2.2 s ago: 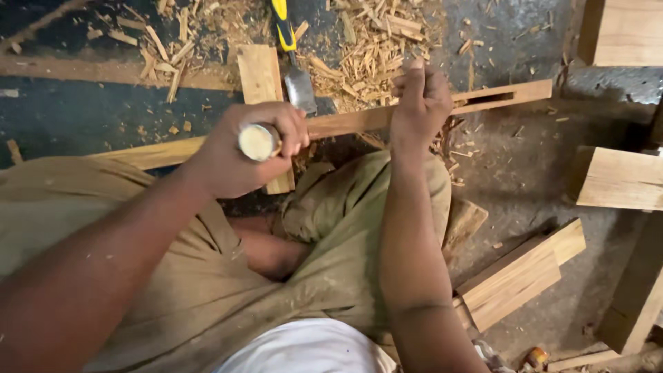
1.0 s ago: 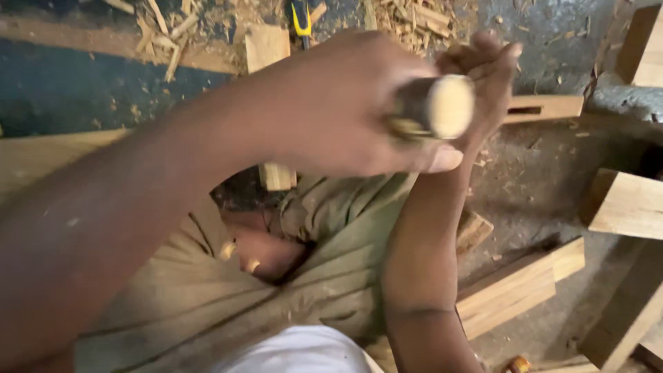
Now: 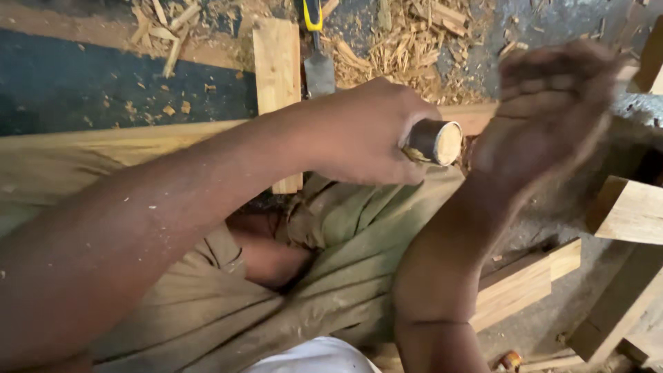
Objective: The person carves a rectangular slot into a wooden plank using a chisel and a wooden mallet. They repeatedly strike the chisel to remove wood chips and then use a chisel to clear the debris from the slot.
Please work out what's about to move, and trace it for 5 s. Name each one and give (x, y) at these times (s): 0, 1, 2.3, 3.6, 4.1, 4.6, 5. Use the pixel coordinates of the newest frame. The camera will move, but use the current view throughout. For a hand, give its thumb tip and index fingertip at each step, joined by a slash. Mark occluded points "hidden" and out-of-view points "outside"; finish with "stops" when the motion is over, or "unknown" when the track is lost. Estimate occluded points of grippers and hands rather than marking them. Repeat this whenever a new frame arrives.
wooden-handled chisel: (423, 140) (422, 137) (418, 138) (133, 45) stops
yellow and black wide chisel: (315, 33) (315, 33) (315, 33) (329, 36) (322, 142) (184, 152) (238, 153)
left hand: (415, 174)/(428, 141) (411, 168)/(410, 143) (403, 166)/(409, 152) outside (363, 164)/(370, 144) (316, 182)/(299, 153) (337, 147)/(306, 141)
right hand: (623, 82)/(565, 56) (573, 119)/(493, 86) (438, 85)/(394, 69) (548, 122)/(531, 110) (547, 103)/(523, 93) (522, 177)/(528, 178) (451, 237)/(464, 238)

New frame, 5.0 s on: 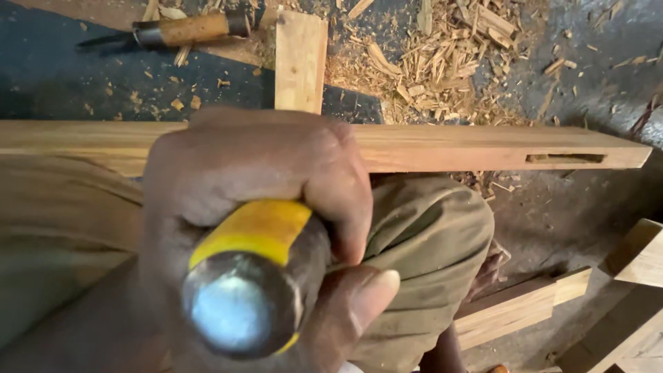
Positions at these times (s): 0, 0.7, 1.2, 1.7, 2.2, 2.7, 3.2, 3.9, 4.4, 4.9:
yellow and black wide chisel: (259, 271) hidden hidden hidden hidden hidden (273, 364) hidden hidden hidden
left hand: (381, 272)/(343, 256) (425, 317)/(387, 304) (387, 286)/(367, 271) (379, 260)/(361, 247) (389, 269)/(373, 252) (343, 327)/(302, 318) (354, 329)/(310, 317) (388, 316)/(359, 300) (380, 309)/(354, 294) (396, 292)/(374, 280)
right hand: (458, 268)/(470, 270) (498, 254)/(496, 242) unknown

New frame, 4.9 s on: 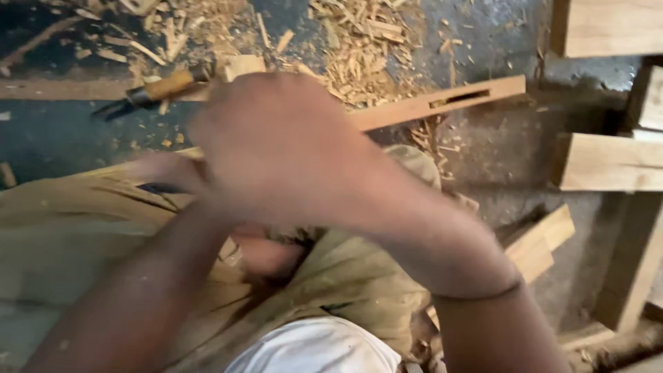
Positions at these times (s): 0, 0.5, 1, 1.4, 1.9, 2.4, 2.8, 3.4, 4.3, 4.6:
yellow and black wide chisel: hidden hidden hidden (149, 131) (192, 136) (292, 149) hidden hidden (308, 149) (230, 158)
left hand: (331, 175)/(313, 171) (335, 169)/(317, 166) (338, 152)/(322, 149) (248, 137)/(224, 138) (262, 128)/(232, 118) (328, 164)/(303, 151) (328, 182)/(312, 169) (321, 177)/(311, 163) (328, 177)/(315, 163) (292, 168)/(264, 169)
right hand: (132, 166)/(229, 162) (202, 161)/(242, 161) (245, 171)/(232, 160) (384, 39)/(369, 40) (370, 21)/(355, 21) (341, 47)/(306, 67) (120, 184)/(216, 173) (170, 127)/(231, 145) (382, 45)/(363, 40) (380, 37)/(363, 36)

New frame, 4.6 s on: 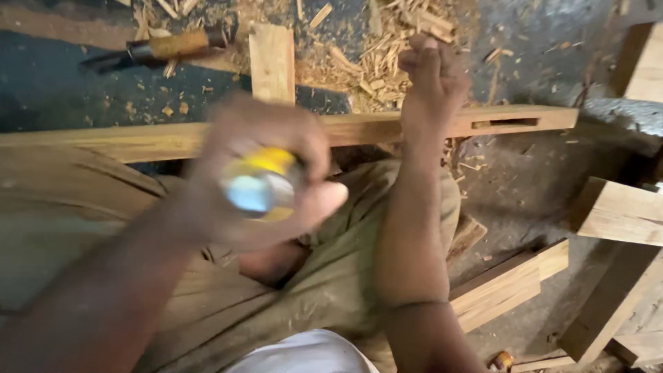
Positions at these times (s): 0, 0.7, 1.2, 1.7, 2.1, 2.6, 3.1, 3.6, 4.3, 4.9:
yellow and black wide chisel: (261, 183) (238, 165) (323, 188) (270, 203) (217, 222) (291, 200) (292, 198) (293, 196) stops
left hand: (330, 205)/(297, 201) (318, 160)/(282, 150) (361, 191)/(340, 186) (306, 231)/(311, 183) (332, 263)/(333, 230) (331, 295)/(321, 276) (332, 286)/(323, 272) (338, 279)/(328, 268) (343, 285)/(328, 273) (341, 274)/(320, 265)
right hand: (431, 48)/(411, 42) (414, 45)/(394, 43) (408, 42)/(391, 41) (399, 37)/(382, 43) (391, 35)/(376, 43) (394, 33)/(374, 36) (390, 36)/(372, 40) (385, 38)/(367, 41) (383, 40)/(366, 43) (379, 41)/(363, 43)

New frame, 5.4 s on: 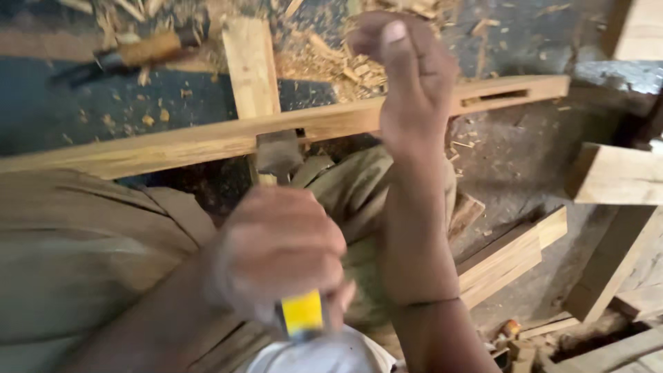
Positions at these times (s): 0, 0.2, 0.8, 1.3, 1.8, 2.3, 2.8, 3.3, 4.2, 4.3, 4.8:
yellow and black wide chisel: (292, 249) (275, 260) hidden hidden (200, 252) (296, 282) (291, 207) (296, 202) (295, 202) (287, 246) hidden
left hand: (348, 282)/(319, 276) (324, 273)/(300, 269) (238, 267)/(211, 267) (280, 235)/(259, 236) (286, 254)/(261, 255) (346, 309)/(323, 310) (359, 310)/(311, 293) (358, 289)/(318, 287) (353, 286)/(319, 278) (340, 277)/(316, 275) (319, 276)/(304, 270)
right hand: (393, 34)/(361, 26) (296, 312)/(290, 226) outside/(177, 284) (181, 297)/(206, 256) (422, 197)/(369, 159) (442, 83)/(419, 76) (444, 82)/(420, 76) (439, 83)/(414, 78) (435, 80)/(413, 73) (437, 78)/(411, 70) outside/(149, 284)

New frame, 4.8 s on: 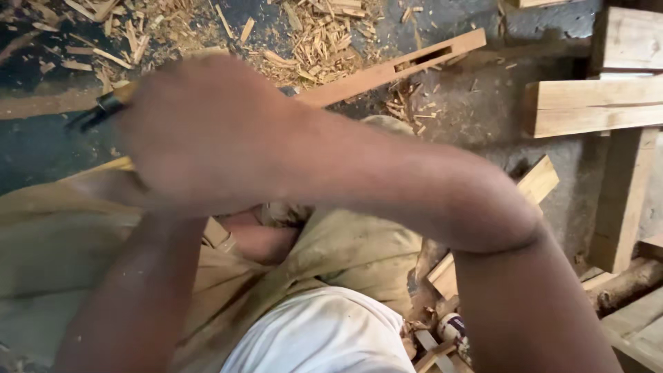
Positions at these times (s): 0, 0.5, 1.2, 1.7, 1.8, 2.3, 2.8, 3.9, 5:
yellow and black wide chisel: hidden hidden hidden hidden hidden (171, 151) (224, 131) (231, 115) (231, 114)
wooden mallet: hidden hidden hidden hidden hidden hidden (438, 189) (312, 69) (374, 51)
left hand: (272, 168)/(256, 162) (258, 137)/(247, 125) (261, 110)/(255, 89) (267, 100)/(266, 74) (273, 105)/(274, 80) (241, 143)/(221, 153) (270, 129)/(251, 135) (270, 126)/(268, 98) (272, 116)/(264, 109)
right hand: (58, 152)/(111, 114) (73, 156)/(144, 136) (121, 127)/(149, 113) (134, 129)/(153, 108) (151, 142)/(156, 119) (436, 131)/(437, 118) (416, 214)/(431, 215) (352, 137)/(415, 60) (352, 132)/(382, 73)

